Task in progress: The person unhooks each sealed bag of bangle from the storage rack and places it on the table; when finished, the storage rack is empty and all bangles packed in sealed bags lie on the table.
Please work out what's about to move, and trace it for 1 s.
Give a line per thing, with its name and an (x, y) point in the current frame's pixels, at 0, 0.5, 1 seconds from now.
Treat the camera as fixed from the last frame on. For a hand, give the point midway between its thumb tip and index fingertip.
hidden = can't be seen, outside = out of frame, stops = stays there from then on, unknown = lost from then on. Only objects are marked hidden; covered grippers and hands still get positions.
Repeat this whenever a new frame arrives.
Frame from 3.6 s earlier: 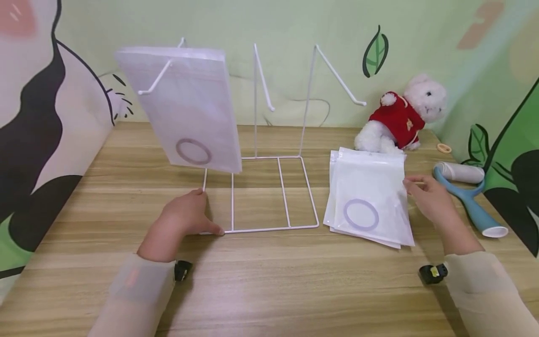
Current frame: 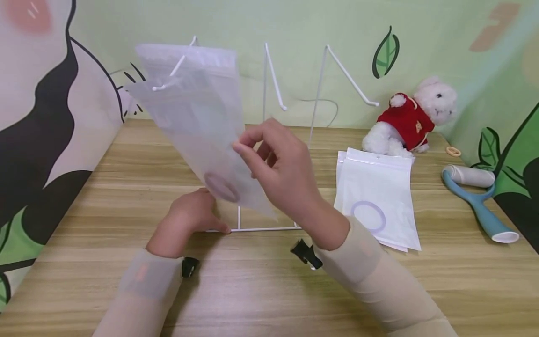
right hand: (238, 149) (240, 154) (265, 155)

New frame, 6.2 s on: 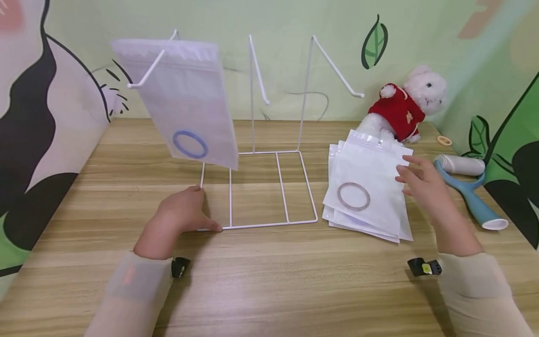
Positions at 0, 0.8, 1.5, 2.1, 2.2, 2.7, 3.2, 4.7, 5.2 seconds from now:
sealed bag with blue bangle: (183, 105) (183, 105) (183, 105) (184, 107) (184, 107) (188, 110) (189, 119) (188, 149) (186, 149)
right hand: (387, 160) (291, 144) (232, 127) (223, 127) (224, 127) (227, 127) (230, 136) (228, 165) (230, 159)

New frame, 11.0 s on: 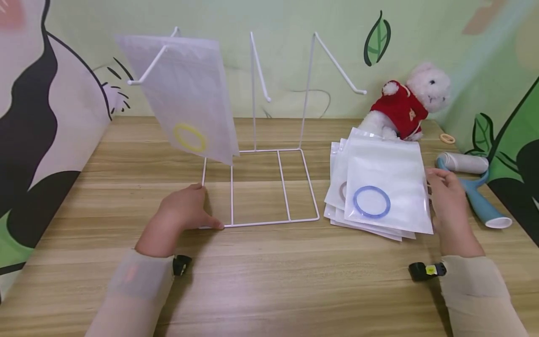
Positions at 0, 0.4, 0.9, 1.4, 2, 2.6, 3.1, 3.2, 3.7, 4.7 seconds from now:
sealed bag with yellow bangle: (184, 100) (184, 100) (184, 100) (184, 100) (184, 100) (183, 99) (186, 102) (185, 104) (184, 121) (179, 141)
right hand: (411, 169) (395, 167) (356, 151) (284, 140) (240, 128) (220, 122) (216, 103) (215, 103) (209, 120) (207, 135)

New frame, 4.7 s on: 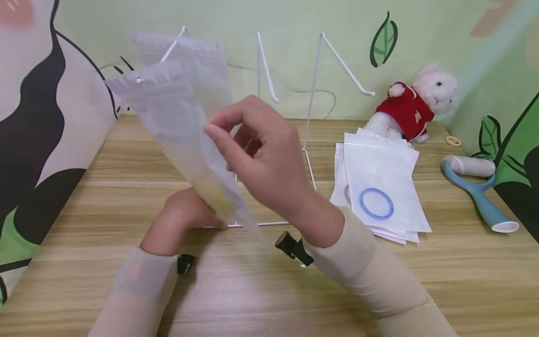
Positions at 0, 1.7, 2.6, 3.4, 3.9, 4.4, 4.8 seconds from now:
sealed bag with yellow bangle: (185, 140) (279, 188) (401, 179) (407, 172) (407, 168) (396, 177) (394, 181)
right hand: (213, 135) (334, 158) (435, 148) (450, 150) (444, 145) (429, 148) (423, 147)

